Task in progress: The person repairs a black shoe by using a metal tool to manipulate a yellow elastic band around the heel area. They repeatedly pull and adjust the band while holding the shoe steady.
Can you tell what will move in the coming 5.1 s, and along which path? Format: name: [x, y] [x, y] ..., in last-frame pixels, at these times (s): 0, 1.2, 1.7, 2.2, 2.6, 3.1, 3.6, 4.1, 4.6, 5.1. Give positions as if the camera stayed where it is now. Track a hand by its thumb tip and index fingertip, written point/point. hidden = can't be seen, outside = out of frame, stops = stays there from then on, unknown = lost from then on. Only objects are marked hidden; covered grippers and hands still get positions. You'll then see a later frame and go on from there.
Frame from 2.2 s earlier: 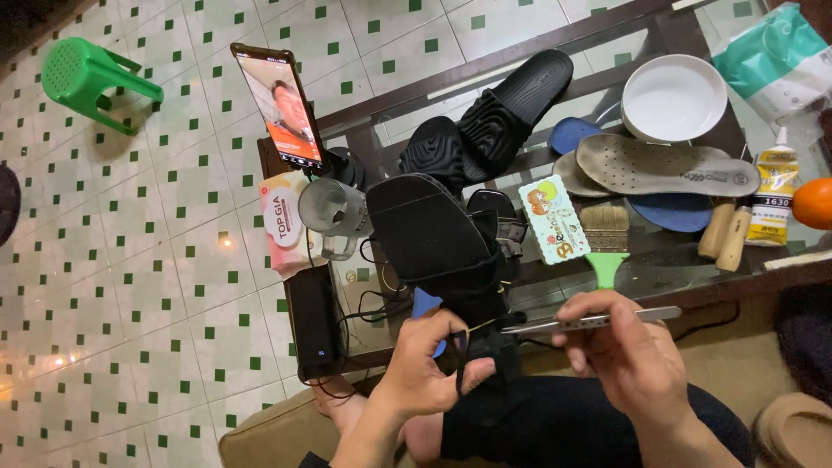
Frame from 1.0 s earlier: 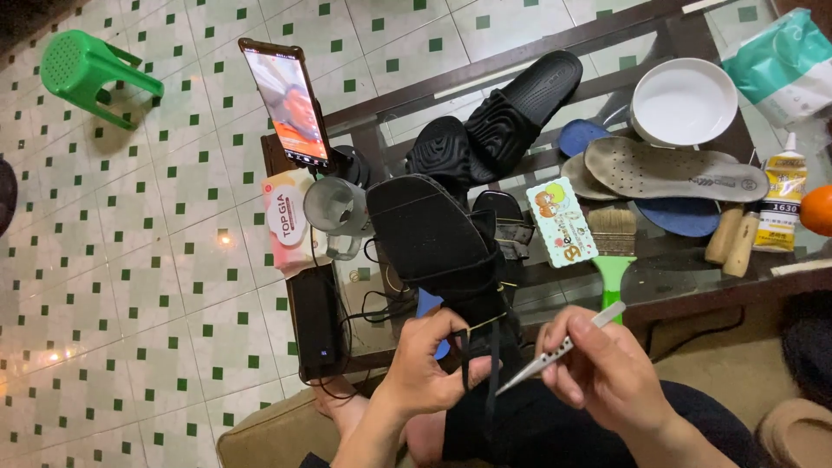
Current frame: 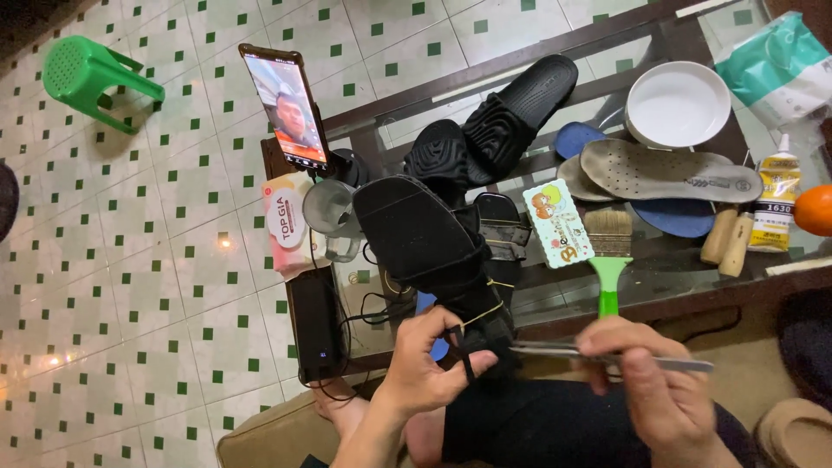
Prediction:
black shoe wrapped with lace and elastic bands: [438, 265] [440, 269] [431, 265] [432, 265] [441, 265] [452, 274] [468, 282] [481, 282] [498, 277] [503, 291]
metal tweezers: [611, 358] [612, 363] [615, 259] [588, 252] [584, 388] [556, 356] [585, 376] [523, 347] [562, 317] [572, 324]
left hand: [489, 359]/[462, 347] [488, 356]/[463, 349] [480, 345]/[457, 341] [485, 349]/[463, 343] [492, 356]/[464, 348] [495, 368]/[467, 354] [499, 379]/[472, 371] [512, 378]/[487, 367] [518, 376]/[500, 354] [477, 348]/[496, 340]
right hand: [625, 352]/[581, 349] [636, 333]/[608, 364] [613, 258]/[601, 252] [570, 248]/[572, 243] [567, 391]/[549, 388] [532, 356]/[525, 344] [558, 382]/[556, 371] [509, 361]/[497, 346] [518, 334]/[510, 333] [527, 332]/[517, 340]

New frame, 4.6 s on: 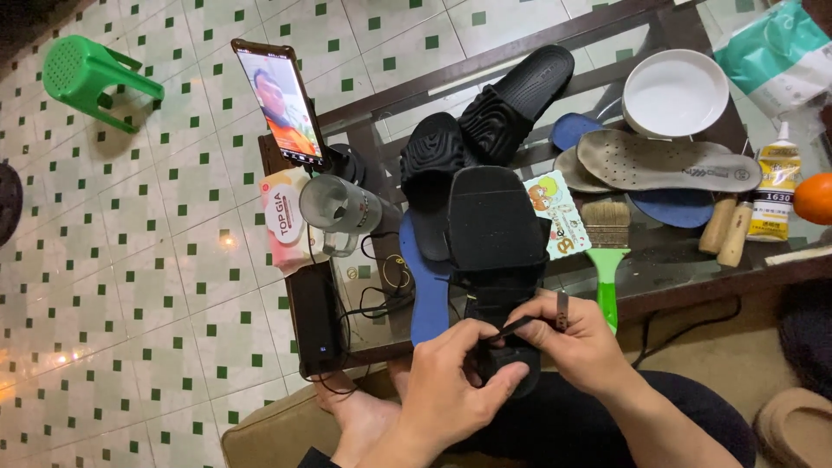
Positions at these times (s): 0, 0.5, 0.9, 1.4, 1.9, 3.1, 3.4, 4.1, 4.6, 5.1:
black shoe wrapped with lace and elastic bands: [497, 273] [501, 287] [509, 272] [494, 278] [500, 267] [502, 269] [508, 268] [476, 275] stops
metal tweezers: [562, 313] [571, 320] [569, 333] [558, 330] [565, 322] [570, 332] [574, 330] [647, 296] [585, 390] [567, 400]
left hand: [517, 371]/[498, 350] [476, 344]/[495, 336] [480, 351]/[465, 319] [476, 340]/[485, 326] [481, 335]/[488, 328] [521, 376]/[497, 356] [524, 376]/[499, 354] [495, 379]/[471, 355] [500, 391]/[473, 363] [494, 390]/[468, 363]
right hand: [517, 330]/[509, 330] [526, 328]/[516, 336] [531, 341]/[522, 340] [516, 334]/[511, 339] [523, 323]/[515, 331] [530, 333]/[519, 335] [535, 337]/[526, 336] [644, 286]/[600, 273] [586, 425]/[550, 383] [570, 442]/[536, 396]

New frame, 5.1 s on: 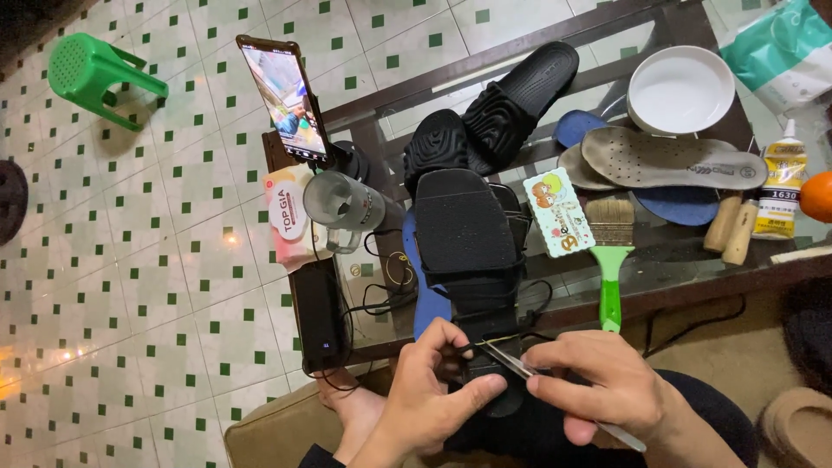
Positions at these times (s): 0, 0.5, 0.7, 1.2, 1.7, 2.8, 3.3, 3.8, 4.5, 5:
black shoe wrapped with lace and elastic bands: [473, 274] [475, 275] [481, 274] [491, 276] [481, 275] [485, 273] [464, 266] stops
metal tweezers: [564, 395] [554, 389] [561, 347] [558, 328] [571, 371] [564, 336] [569, 368] [573, 322] [558, 319] [564, 376]
left hand: [492, 386]/[466, 359] [495, 388]/[468, 362] [497, 387]/[471, 365] [500, 389]/[474, 363] [496, 383]/[468, 358] [501, 374]/[472, 355] [490, 372]/[463, 354] [493, 370]/[464, 352] stops
right hand: [567, 436]/[534, 391] [556, 424]/[528, 383] [574, 340]/[546, 344] [582, 306]/[554, 324] [547, 374]/[537, 360] [567, 325]/[540, 339] [585, 373]/[551, 369] [604, 301]/[550, 313] [583, 301]/[535, 312] [570, 362]/[536, 380]

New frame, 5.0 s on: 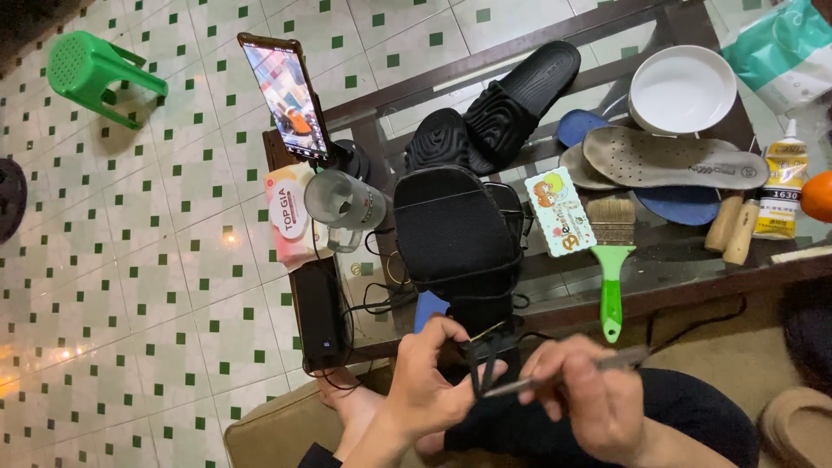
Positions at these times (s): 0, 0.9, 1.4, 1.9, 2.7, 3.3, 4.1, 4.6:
black shoe wrapped with lace and elastic bands: [462, 266] [471, 273] [476, 275] [481, 280] [496, 286] [466, 270] [458, 267] [454, 269]
metal tweezers: [567, 374] [580, 390] [586, 411] [579, 419] [590, 382] [558, 455] [581, 319] [557, 319]
left hand: [495, 365]/[467, 350] [493, 377]/[465, 359] [490, 388]/[464, 363] [486, 397]/[463, 365] [490, 400]/[466, 368] [484, 375]/[458, 355] [490, 370]/[463, 353] [490, 369]/[460, 353]
right hand: [573, 360]/[538, 379] [545, 400]/[537, 379] [569, 420]/[547, 397] [569, 461]/[546, 416] [596, 373]/[565, 383] outside/[575, 459] [622, 295]/[564, 310] [580, 297]/[545, 313]

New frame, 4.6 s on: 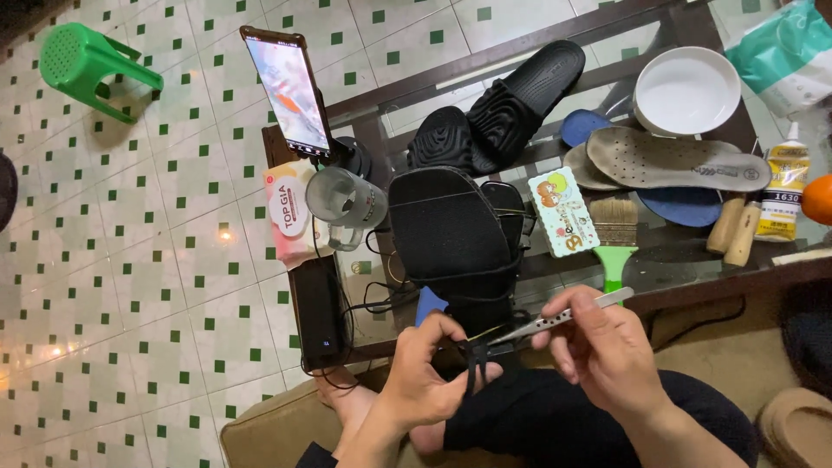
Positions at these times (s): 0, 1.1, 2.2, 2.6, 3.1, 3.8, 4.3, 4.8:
black shoe wrapped with lace and elastic bands: [458, 266] [450, 264] [446, 260] [459, 260] [477, 266] [464, 262] [482, 270] [497, 277]
metal tweezers: [560, 319] [604, 325] [650, 324] [645, 337] [587, 366] [551, 407] [547, 391] [566, 377]
left hand: [493, 368]/[463, 351] [488, 368]/[459, 352] [486, 362]/[457, 343] [495, 364]/[466, 344] [509, 369]/[479, 350] [505, 352]/[469, 344] [509, 369]/[480, 351] [504, 381]/[481, 355]
right hand: [585, 296]/[549, 312] [637, 315]/[582, 320] [683, 300]/[643, 321] [694, 363]/[633, 339] [562, 372]/[556, 356] [533, 419]/[524, 397] [526, 392]/[521, 377] [540, 374]/[537, 368]

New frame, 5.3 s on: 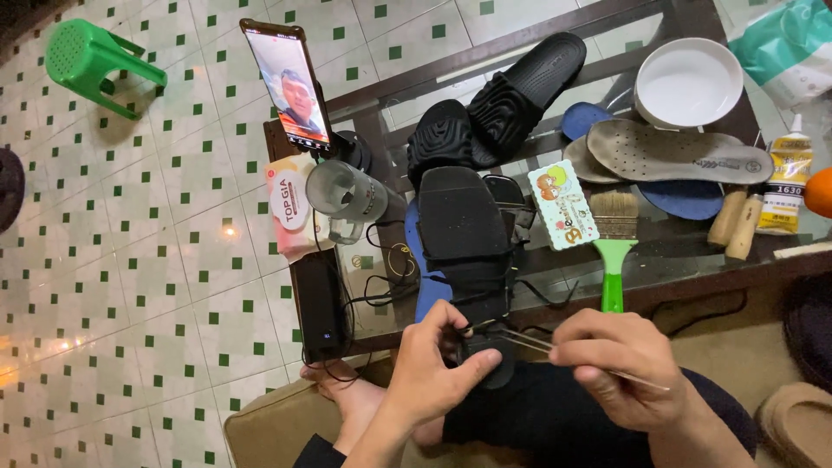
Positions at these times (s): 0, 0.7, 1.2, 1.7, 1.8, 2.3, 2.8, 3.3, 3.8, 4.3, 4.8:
black shoe wrapped with lace and elastic bands: [469, 265] [475, 271] [486, 271] [491, 273] [494, 274] [497, 274] [497, 274] [495, 273] stops
metal tweezers: [582, 360] [535, 376] [551, 366] [549, 390] [556, 386] [565, 393] [565, 387] [560, 383] [559, 312] [551, 384] [550, 371]
left hand: [489, 358]/[463, 340] [489, 367]/[464, 343] [501, 372]/[476, 345] [501, 375]/[479, 350] [500, 379]/[478, 342] [501, 377]/[467, 339] [501, 379]/[466, 342] [501, 377]/[466, 341] [502, 373]/[464, 341] [495, 371]/[460, 339] [499, 366]/[462, 342]
right hand: [568, 371]/[556, 362] [521, 395]/[514, 370] [509, 367]/[505, 356] [510, 383]/[509, 367] [515, 377]/[513, 363] [529, 391]/[523, 374] [553, 405]/[523, 374] [540, 397]/[524, 374] [554, 307]/[533, 325] [534, 401]/[515, 375] [527, 368]/[515, 365]

